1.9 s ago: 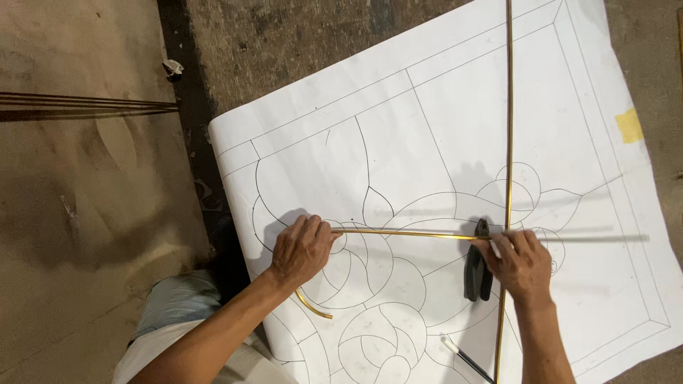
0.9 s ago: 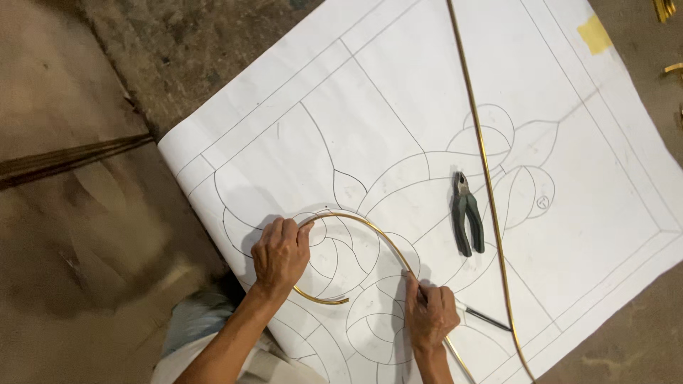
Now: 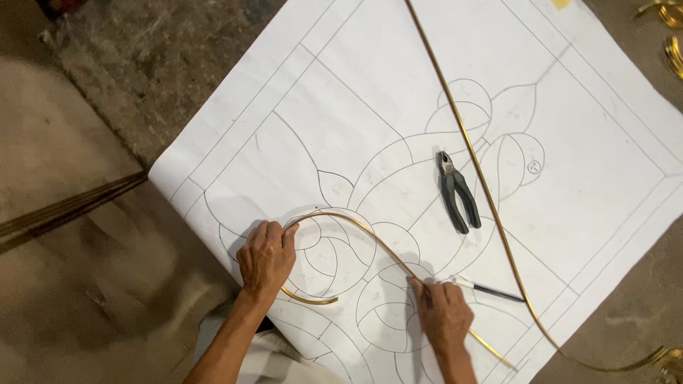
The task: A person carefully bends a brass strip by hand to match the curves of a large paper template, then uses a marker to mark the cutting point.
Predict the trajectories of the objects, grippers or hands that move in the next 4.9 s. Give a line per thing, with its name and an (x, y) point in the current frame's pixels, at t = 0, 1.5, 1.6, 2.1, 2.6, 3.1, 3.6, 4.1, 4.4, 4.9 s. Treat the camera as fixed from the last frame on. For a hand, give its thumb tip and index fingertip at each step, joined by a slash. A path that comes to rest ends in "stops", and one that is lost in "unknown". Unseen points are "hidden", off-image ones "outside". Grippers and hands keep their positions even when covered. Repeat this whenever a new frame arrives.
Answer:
brass strip with a curled end: (370, 233) (370, 225) (368, 222) (355, 211) (353, 209) stops
left hand: (294, 224)/(278, 242) (305, 225)/(287, 224) (298, 231)/(280, 224) (287, 227)/(285, 228) (289, 228)/(282, 233) (298, 216)/(282, 234) (302, 219)/(287, 237) (300, 216)/(284, 235) stops
right hand: (411, 279)/(426, 289) (385, 286)/(396, 283) (380, 264)/(396, 252) (382, 237)/(382, 231) (380, 230)/(377, 224) (385, 232)/(379, 223) (375, 249)/(371, 238) (378, 248)/(375, 237) (383, 235)/(378, 227) (381, 234)/(376, 228)

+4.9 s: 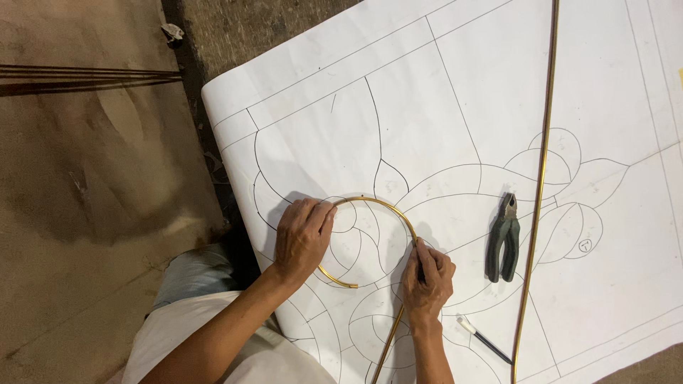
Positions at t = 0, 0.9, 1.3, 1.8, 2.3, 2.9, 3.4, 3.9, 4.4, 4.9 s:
left hand: (331, 208)/(331, 210) (368, 204)/(341, 211) (373, 202)/(341, 212) (333, 211)/(330, 209) (330, 210)/(329, 213) (330, 209)/(329, 210) (346, 210)/(335, 198) (384, 209)/(353, 203) stops
right hand: (418, 250)/(419, 242) (410, 260)/(412, 250) (409, 263)/(410, 252) (415, 252)/(417, 244) (415, 255)/(415, 245) (415, 253)/(415, 244) (412, 254)/(414, 244) (415, 255)/(416, 244) (412, 257)/(413, 247) (409, 258)/(411, 248)

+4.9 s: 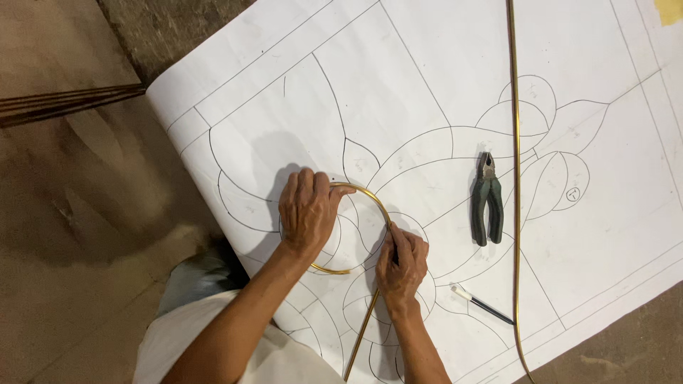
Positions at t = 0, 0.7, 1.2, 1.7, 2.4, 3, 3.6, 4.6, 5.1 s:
brass strip with a curled end: (380, 204) (379, 200) (376, 199) (376, 197) (385, 205) (389, 209) (392, 214) stops
left hand: (354, 187)/(323, 192) (306, 198)/(305, 193) (305, 198)/(303, 193) (306, 198)/(305, 194) (311, 198)/(309, 194) (368, 199)/(349, 178) (377, 196)/(348, 191) (373, 195)/(353, 188) (360, 189)/(356, 188)

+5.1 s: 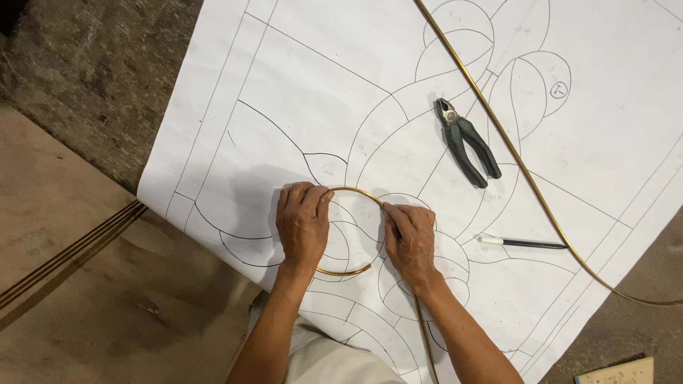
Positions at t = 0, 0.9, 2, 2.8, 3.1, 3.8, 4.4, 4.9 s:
brass strip with a curled end: (377, 201) (392, 214) (392, 244) stops
left hand: (330, 191)/(327, 191) (376, 204)/(347, 192) (372, 205)/(342, 191) (367, 204)/(342, 191) (368, 197)/(335, 191) (369, 197)/(335, 192) (385, 216)/(344, 190) (383, 214)/(344, 189)
right hand: (390, 215)/(384, 206) (391, 222)/(391, 209) (387, 263)/(384, 275) (380, 290)/(382, 293) (385, 288)/(377, 296) (375, 288)/(369, 295) (381, 289)/(376, 297) (377, 288)/(373, 292)

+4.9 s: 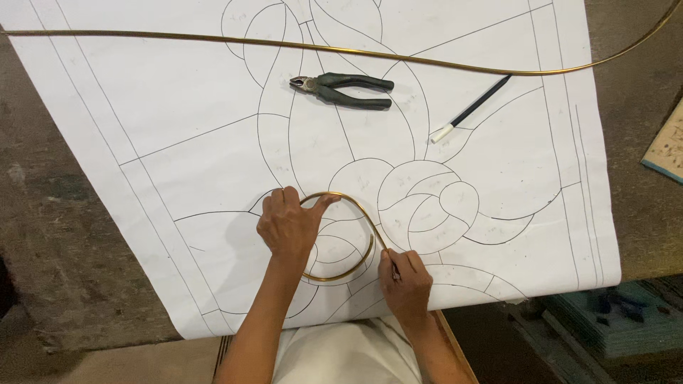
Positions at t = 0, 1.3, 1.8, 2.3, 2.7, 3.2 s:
brass strip with a curled end: (367, 215) (529, 187) outside outside outside outside
left hand: (338, 196)/(294, 207) (399, 192)/(394, 192) (646, 177)/(634, 173) outside outside/(666, 174) outside/(674, 171)
right hand: (387, 253)/(387, 258) (454, 260)/(460, 259) (659, 272)/(655, 258) outside outside outside

